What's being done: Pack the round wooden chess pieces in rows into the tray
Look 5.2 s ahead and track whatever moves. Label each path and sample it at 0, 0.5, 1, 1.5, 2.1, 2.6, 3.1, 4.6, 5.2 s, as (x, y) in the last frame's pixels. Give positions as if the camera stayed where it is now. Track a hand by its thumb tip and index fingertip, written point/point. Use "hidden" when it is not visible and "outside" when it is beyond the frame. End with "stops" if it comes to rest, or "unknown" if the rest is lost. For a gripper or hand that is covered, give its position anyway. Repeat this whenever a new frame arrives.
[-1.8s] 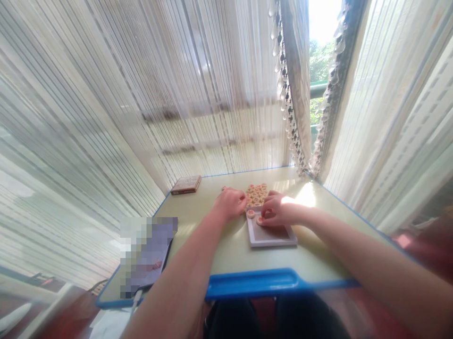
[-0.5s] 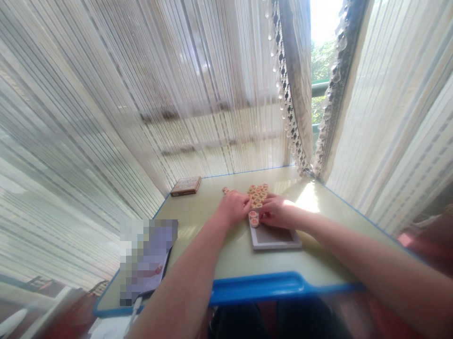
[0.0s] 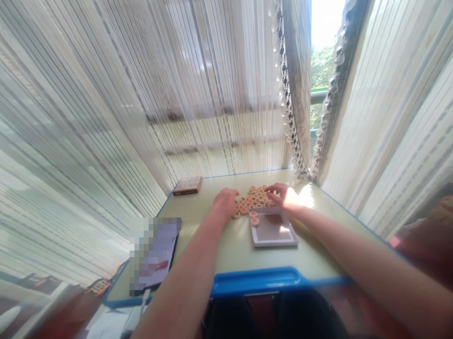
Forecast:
round wooden chess piece: hidden hidden hidden hidden hidden hidden (260, 190) (240, 209) (240, 211)
left hand: (230, 202)/(239, 196) (229, 199)/(230, 198) (228, 197)/(231, 196) (230, 198)/(234, 197) (245, 205)/(243, 211) (248, 210)/(249, 211) (248, 212)/(246, 215) (241, 206)/(234, 214) (238, 207)/(234, 214)
right hand: (267, 194)/(263, 194) (253, 187)/(249, 185) (260, 190)/(255, 192) (256, 192)/(256, 193) (260, 190)/(255, 188) (259, 191)/(256, 192) (258, 191)/(257, 188) (244, 216)/(241, 214) (243, 216)/(239, 216)

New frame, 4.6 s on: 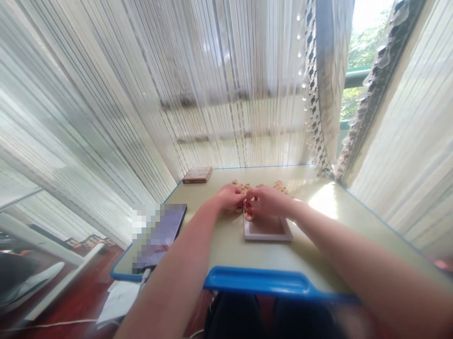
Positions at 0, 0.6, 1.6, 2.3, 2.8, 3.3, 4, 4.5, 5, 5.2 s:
left hand: (249, 198)/(241, 206) (245, 199)/(241, 206) (244, 199)/(243, 205) (243, 198)/(241, 205) (241, 192)/(242, 192) (236, 186)/(239, 182) (234, 181)/(237, 182) (244, 185)/(244, 191) (245, 193)/(246, 192) (244, 192)/(245, 193)
right hand: (251, 209)/(248, 207) (250, 209)/(246, 209) (250, 219)/(243, 197) (268, 185)/(267, 188) (263, 190)/(260, 189) (284, 184)/(278, 183) (272, 189)/(268, 188) stops

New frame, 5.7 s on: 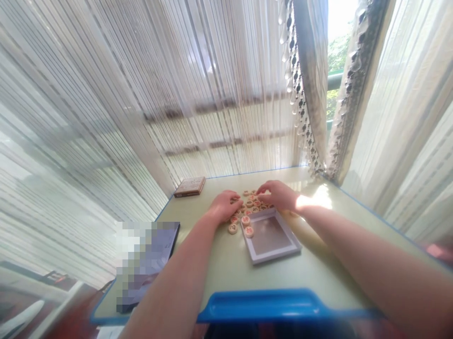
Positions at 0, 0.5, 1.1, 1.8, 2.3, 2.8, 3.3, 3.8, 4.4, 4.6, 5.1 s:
shallow white square tray: (270, 236) (270, 236) (270, 236) (265, 228) (266, 229) (266, 229) (266, 229) (266, 229) (265, 226) (264, 229) (270, 235)
round wooden chess piece: hidden hidden (233, 221) (233, 211) (237, 205) (244, 202) (250, 213) (249, 219) (250, 225) stops
left hand: (243, 202)/(241, 199) (240, 203)/(240, 202) (235, 221)/(236, 220) (237, 215)/(233, 214) (241, 199)/(236, 196) (243, 195)/(242, 195) (234, 195)/(234, 203) (234, 191)/(235, 199) (234, 202)/(237, 203) (236, 206)/(240, 210) (237, 205)/(241, 208)
right hand: (260, 198)/(258, 197) (251, 208)/(248, 210) (251, 207)/(251, 211) (259, 207)/(253, 209) (253, 201)/(246, 197) (248, 200)/(245, 199) (250, 216)/(250, 209) (249, 224)/(248, 218) (264, 206)/(261, 205) (267, 208)/(261, 207) (276, 195)/(275, 195)

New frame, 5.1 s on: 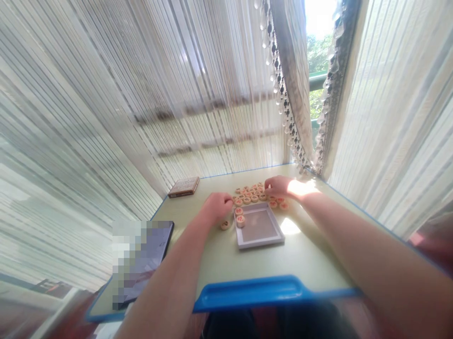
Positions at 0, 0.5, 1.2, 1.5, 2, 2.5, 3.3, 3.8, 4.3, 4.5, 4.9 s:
round wooden chess piece: (283, 204) (283, 204) (277, 203) (261, 205) (257, 228) (250, 233) (241, 233) stops
right hand: (267, 192)/(266, 192) (274, 197)/(279, 200) (277, 205)/(280, 204) (264, 211)/(262, 207) (263, 234)/(263, 228) (260, 236)/(260, 231) (249, 232)/(254, 228) (248, 236)/(256, 230) (243, 236)/(253, 233) stops

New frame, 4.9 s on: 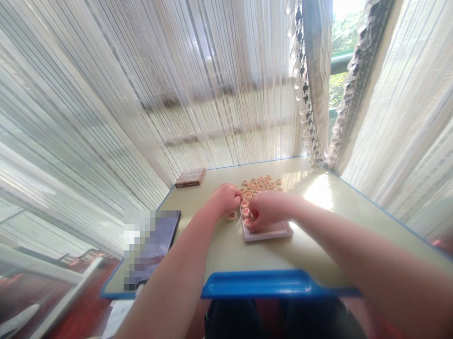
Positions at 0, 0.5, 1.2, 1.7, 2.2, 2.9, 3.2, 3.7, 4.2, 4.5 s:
left hand: (236, 199)/(243, 203) (237, 198)/(242, 204) (235, 198)/(243, 202) (225, 194)/(234, 190) (225, 195)/(236, 187) (227, 193)/(236, 191) (223, 189)/(229, 184) (226, 195)/(234, 190) (223, 190)/(227, 190) (237, 195)/(238, 192)
right hand: (250, 227)/(261, 223) (251, 217)/(250, 215) (252, 210)/(248, 207) (258, 197)/(256, 198) (259, 198)/(252, 200) (263, 186)/(258, 186) (267, 187)/(260, 189) (254, 187)/(248, 187) (259, 188)/(255, 192) (260, 187)/(255, 189)

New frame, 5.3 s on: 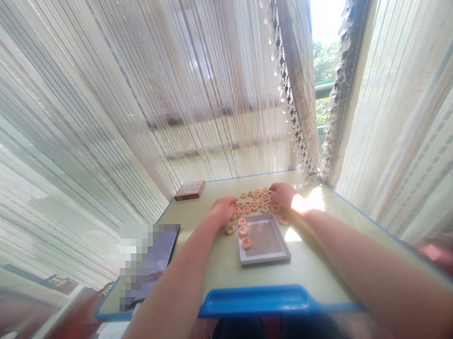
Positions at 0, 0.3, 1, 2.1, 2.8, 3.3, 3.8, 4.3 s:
round wooden chess piece: (284, 220) (284, 220) (284, 220) (284, 210) (265, 222) (259, 233) (258, 243) (250, 243)
left hand: (232, 203)/(238, 200) (229, 203)/(238, 199) (213, 200)/(221, 195) (230, 204)/(231, 198) (231, 205)/(233, 207) (234, 205)/(235, 208) (237, 207)/(238, 210) (238, 209)/(239, 212)
right hand: (274, 193)/(269, 191) (267, 192)/(261, 195) (274, 196)/(274, 197) (271, 212)/(281, 215) (264, 226)/(266, 222) (262, 237)/(258, 233) (260, 243)/(264, 241) (251, 245)/(254, 241)

